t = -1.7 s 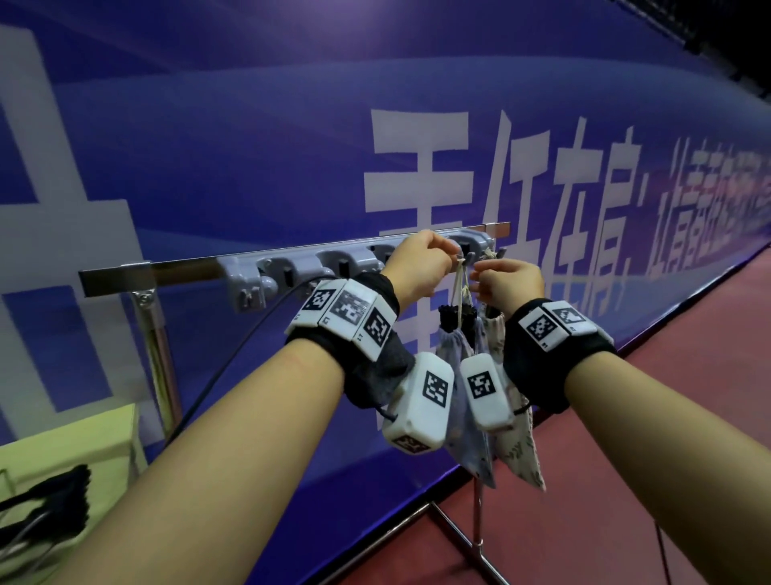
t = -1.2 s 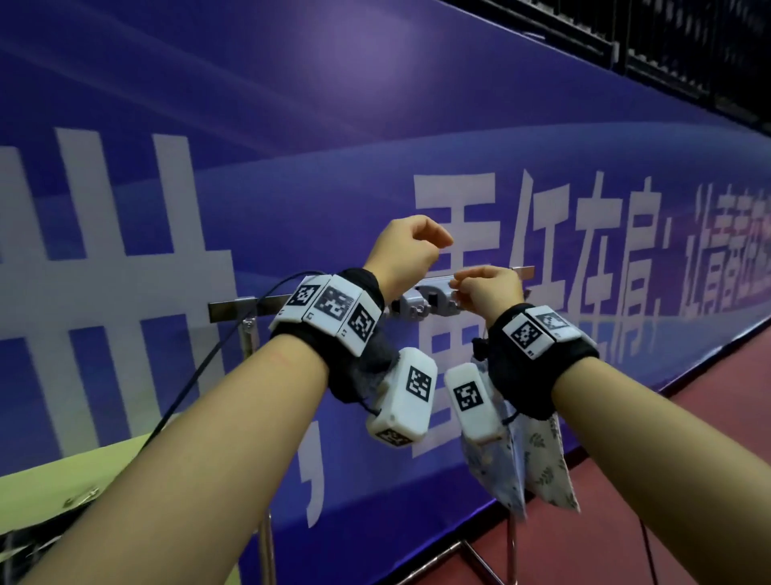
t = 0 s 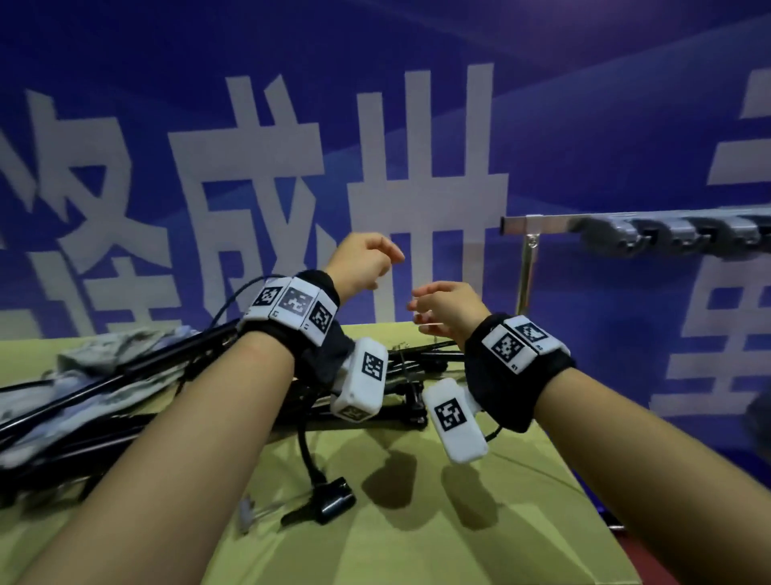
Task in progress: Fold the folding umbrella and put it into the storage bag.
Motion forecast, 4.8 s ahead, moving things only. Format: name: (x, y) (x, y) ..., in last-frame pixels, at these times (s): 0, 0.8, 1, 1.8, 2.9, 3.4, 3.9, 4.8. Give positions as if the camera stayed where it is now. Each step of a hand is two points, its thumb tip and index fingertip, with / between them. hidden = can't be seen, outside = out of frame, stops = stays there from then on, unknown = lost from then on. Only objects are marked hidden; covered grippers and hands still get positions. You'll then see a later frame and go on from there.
black hand pump with hose: hidden (313, 376) (313, 376) (272, 375) (312, 253) (327, 245) (341, 283) (315, 336)
left hand: (380, 265)/(402, 260) (337, 352)/(349, 341) (351, 374)/(350, 356) (334, 362)/(352, 341) (309, 294)/(318, 312) (253, 259)/(246, 278) (248, 256)/(275, 266) (253, 302)/(264, 293)
right hand: (417, 306)/(415, 295) (437, 353)/(431, 342) (415, 360)/(414, 357) (425, 366)/(429, 355) (460, 262)/(465, 262) (454, 273)/(452, 273) (444, 290)/(438, 279) (498, 309)/(500, 325)

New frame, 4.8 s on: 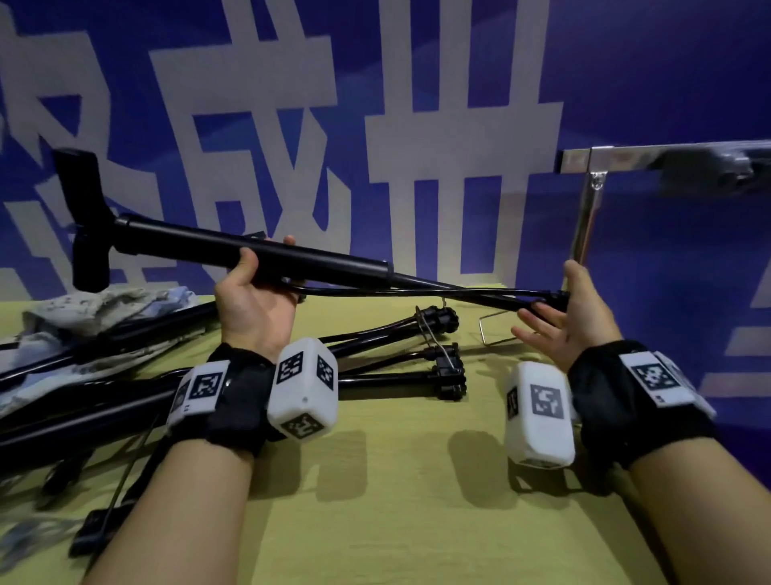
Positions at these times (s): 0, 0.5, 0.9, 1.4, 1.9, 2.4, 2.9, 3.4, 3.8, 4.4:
black hand pump with hose: (331, 269) (335, 279) (349, 278) (370, 283) (385, 289) (393, 287) (393, 274) (388, 286) (393, 286) (394, 290)
left hand: (250, 246)/(264, 237) (231, 245)/(260, 239) (243, 254)/(258, 251) (265, 261)/(269, 261) (277, 263)/(274, 266) (299, 263)/(298, 262) (219, 242)/(252, 235) (245, 258)/(244, 267) (269, 257)/(266, 265) (278, 266)/(276, 274)
right hand: (559, 261)/(554, 284) (573, 294)/(584, 294) (574, 309)/(578, 278) (592, 308)/(599, 282) (581, 315)/(593, 301) (575, 317)/(578, 296) (595, 311)/(601, 289) (591, 308)/(600, 279) (578, 304)/(587, 276) (562, 297)/(573, 278)

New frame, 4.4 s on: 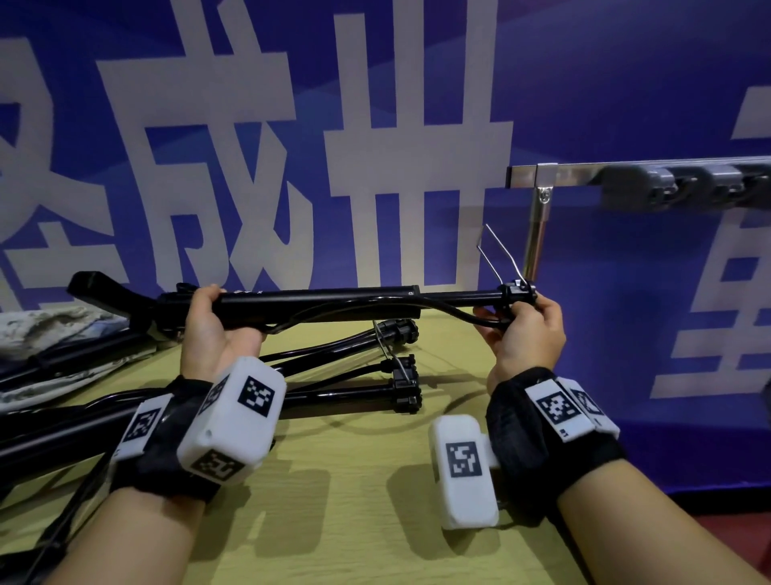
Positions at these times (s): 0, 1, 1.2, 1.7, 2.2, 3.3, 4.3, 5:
black hand pump with hose: (316, 304) (319, 307) (320, 308) (323, 310) (354, 305) (498, 300) (466, 312) (478, 309)
left hand: (228, 281)/(225, 289) (261, 285)/(265, 293) (263, 287)/(265, 295) (273, 287)/(277, 294) (306, 281)/(315, 289) (373, 313)/(385, 321) (290, 271)/(323, 290) (318, 273)/(345, 296)
right hand: (513, 307)/(520, 288) (483, 306)/(489, 292) (481, 308)/(488, 295) (466, 315)/(471, 300) (475, 293)/(490, 292) (548, 304)/(554, 310) (507, 294)/(505, 293) (502, 288)/(506, 288)

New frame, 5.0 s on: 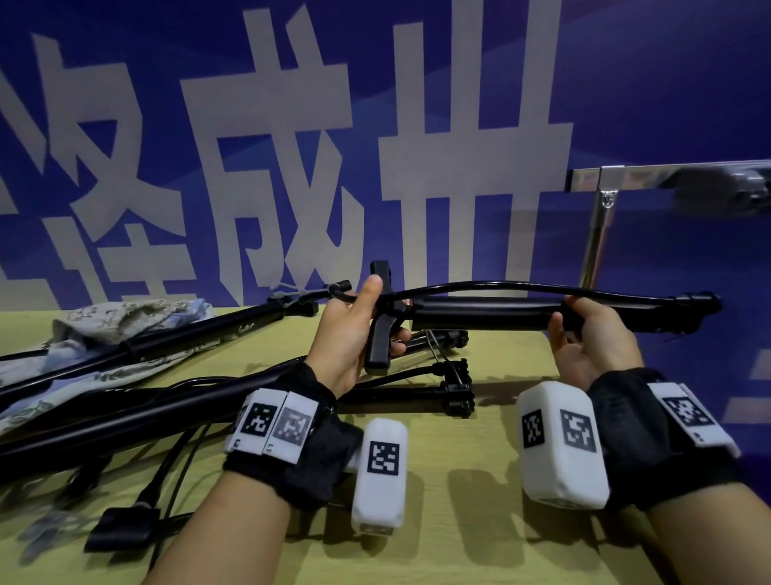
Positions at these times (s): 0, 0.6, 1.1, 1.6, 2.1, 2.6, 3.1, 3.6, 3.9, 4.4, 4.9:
black hand pump with hose: (536, 316) (537, 325) (534, 352) (539, 364) (531, 396) (521, 393) (513, 393) (500, 395) (511, 396) (515, 395) (522, 406)
black hand pump with hose: (193, 410) (193, 410) (193, 410) (193, 410) (193, 410) (193, 410) (227, 399) (237, 421) (209, 434) stops
left hand: (377, 275)/(400, 298) (393, 289)/(369, 287) (365, 303)/(361, 295) (351, 301)/(367, 298) (369, 335)/(377, 327) (373, 346)/(384, 336) (374, 344)/(384, 335) (371, 345)/(380, 331) (368, 343)/(377, 329) (369, 343)/(376, 330) (372, 339)/(373, 310)
right hand: (561, 295)/(565, 296) (558, 308)/(564, 309) (554, 343)/(558, 338) (625, 337)/(670, 350) (478, 268)/(480, 273) (449, 340)/(447, 339) (423, 334)/(382, 302) (379, 312)/(357, 302) (425, 319)/(426, 301) (427, 326)/(433, 319) (409, 284)/(408, 285)

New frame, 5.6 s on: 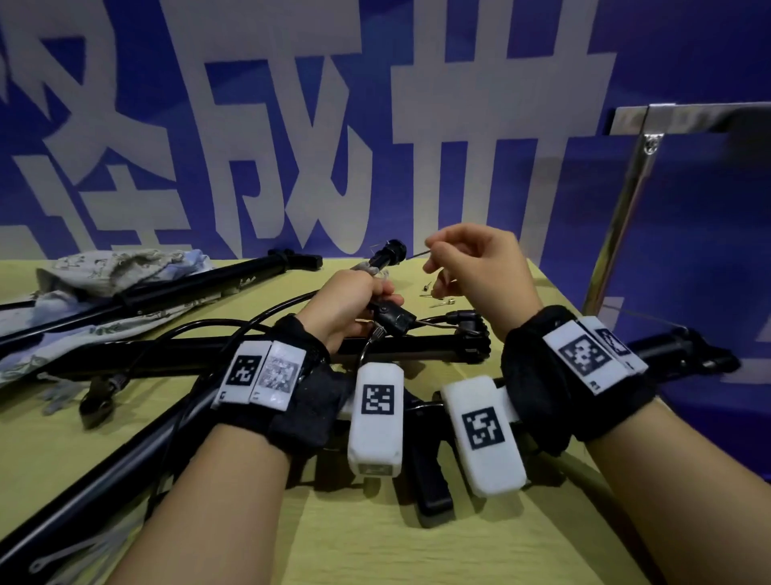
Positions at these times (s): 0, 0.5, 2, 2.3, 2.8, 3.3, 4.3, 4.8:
black hand pump with hose: (566, 384) (552, 389) (560, 393) (563, 389) (563, 391) (560, 387) (565, 384) (608, 411)
small metal inflation needle: (419, 255) (412, 274) (411, 292) (410, 284) (413, 281) (413, 285) hidden hidden
left hand: (384, 287)/(395, 284) (396, 279)/(413, 290) (405, 298)/(413, 313) (399, 286)/(394, 303) (405, 281)/(403, 299) (409, 288)/(404, 306) (395, 282)/(409, 297) (380, 296)/(383, 278)
right hand: (436, 244)/(426, 244) (424, 259)/(414, 262) (416, 293)/(412, 295) (403, 293)/(420, 297) (416, 292)/(423, 302) (420, 288)/(422, 290) (432, 280)/(427, 283) (459, 377)/(457, 386)

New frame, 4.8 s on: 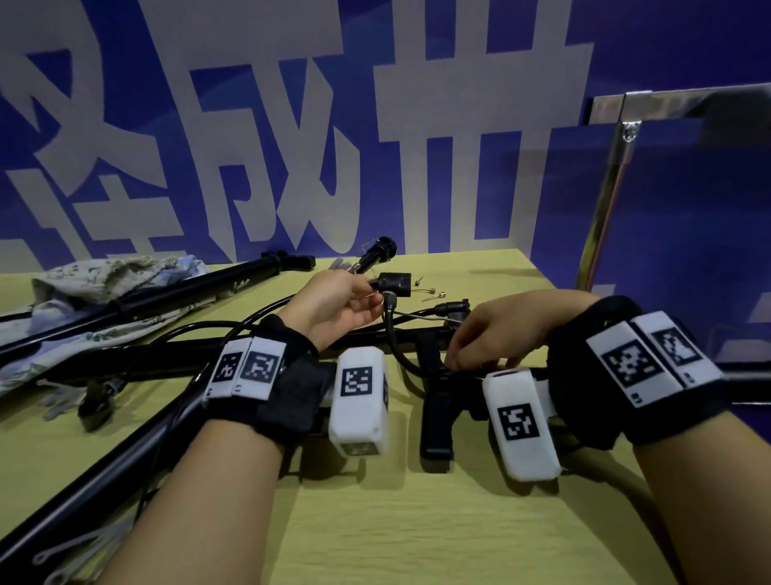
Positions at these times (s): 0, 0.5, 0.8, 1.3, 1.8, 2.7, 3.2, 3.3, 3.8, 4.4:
black hand pump with hose: (590, 392) (593, 392) (551, 376) (537, 364) (540, 386) (464, 299) (402, 273) (404, 269) (476, 227) (644, 183)
cream leaf-print cloth bag: (106, 277) (106, 277) (106, 277) (106, 277) (106, 277) (106, 277) (107, 238) (102, 218) (138, 71) (380, 164)
left hand: (369, 291)/(371, 274) (387, 285)/(360, 245) (351, 254)/(347, 228) (388, 298)/(402, 288) (394, 320)/(389, 299) (130, 283)/(127, 288) (85, 225)/(93, 225) (84, 172)/(92, 177) outside (310, 59)/(381, 40)
right hand: (446, 367)/(445, 375) (419, 350)/(440, 356) (459, 393)/(432, 353) (418, 361)/(409, 278) (410, 391)/(402, 325) (367, 285)/(366, 232) (307, 260)/(310, 214) (315, 256)/(321, 210) (377, 192)/(386, 143) (505, 137)/(527, 57)

